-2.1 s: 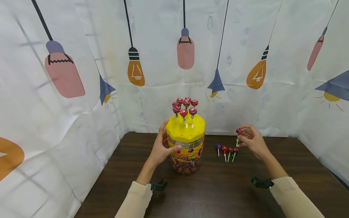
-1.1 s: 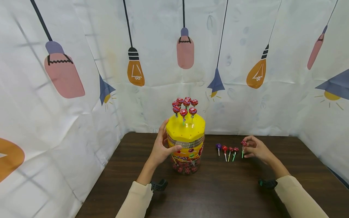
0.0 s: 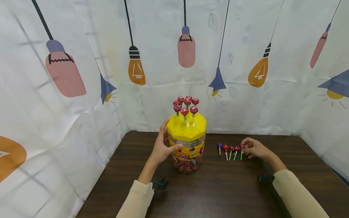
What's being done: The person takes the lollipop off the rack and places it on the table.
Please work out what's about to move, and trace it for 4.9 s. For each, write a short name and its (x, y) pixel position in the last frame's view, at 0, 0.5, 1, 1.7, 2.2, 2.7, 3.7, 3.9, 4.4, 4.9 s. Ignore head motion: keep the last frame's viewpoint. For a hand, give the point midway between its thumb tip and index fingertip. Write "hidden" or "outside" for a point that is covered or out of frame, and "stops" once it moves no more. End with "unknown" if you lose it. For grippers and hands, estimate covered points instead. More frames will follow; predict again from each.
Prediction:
red lollipop with yellow stick: (194, 112) (194, 112) (194, 112) (194, 112) (194, 112) (193, 112) (197, 108) (200, 111) (209, 123) (217, 134)
right hand: (238, 148) (239, 148) (231, 133) (201, 115) (191, 112) (189, 112) (192, 107) (196, 109) (206, 121) (214, 132)

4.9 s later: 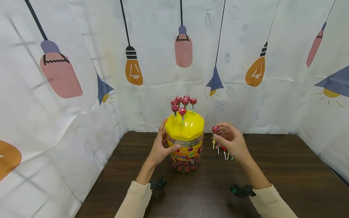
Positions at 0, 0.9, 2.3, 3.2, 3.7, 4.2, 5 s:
red lollipop with yellow stick: (215, 133) (230, 136) (246, 143) (245, 148) stops
right hand: (212, 132) (225, 135) (242, 142) (242, 147) (241, 148) (241, 150) (241, 138)

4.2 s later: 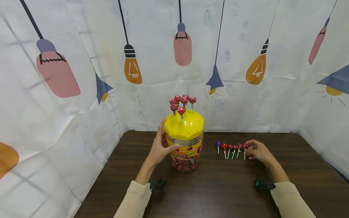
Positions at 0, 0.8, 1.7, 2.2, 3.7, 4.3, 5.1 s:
red lollipop with green stick: (193, 102) (193, 102) (193, 102) (193, 102) (196, 98) (202, 101) (214, 113)
right hand: (241, 149) (241, 137) (204, 122) (191, 102) (190, 96) (196, 99) (209, 112)

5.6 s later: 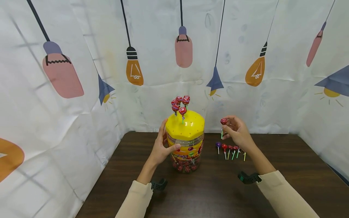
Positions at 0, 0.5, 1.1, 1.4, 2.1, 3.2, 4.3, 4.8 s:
red lollipop with green stick: (224, 125) (224, 140) (222, 150) (220, 155) (220, 159) (215, 161) stops
right hand: (218, 123) (219, 138) (217, 150) (216, 154) (215, 157) (216, 159) (193, 110) (180, 111)

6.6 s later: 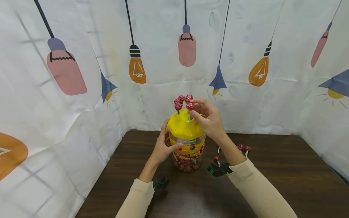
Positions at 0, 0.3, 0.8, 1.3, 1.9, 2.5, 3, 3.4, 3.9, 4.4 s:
red lollipop with green stick: (190, 110) (194, 112) (207, 117) (219, 129) (226, 145) (229, 148) (229, 151) (229, 156) (229, 160) (226, 163)
right hand: (185, 107) (189, 110) (202, 116) (214, 128) (222, 144) (225, 147) (224, 151) (223, 156) (223, 161) (224, 163)

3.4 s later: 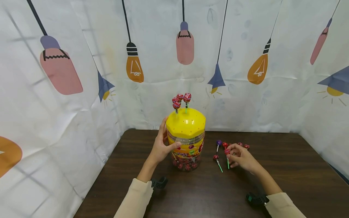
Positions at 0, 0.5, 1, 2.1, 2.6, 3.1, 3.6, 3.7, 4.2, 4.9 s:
red lollipop with green stick: (227, 155) (227, 160) (224, 162) stops
right hand: (222, 154) (222, 159) (223, 162) (212, 132) (192, 106) (184, 100) (180, 99) (180, 98) (181, 96) (185, 98)

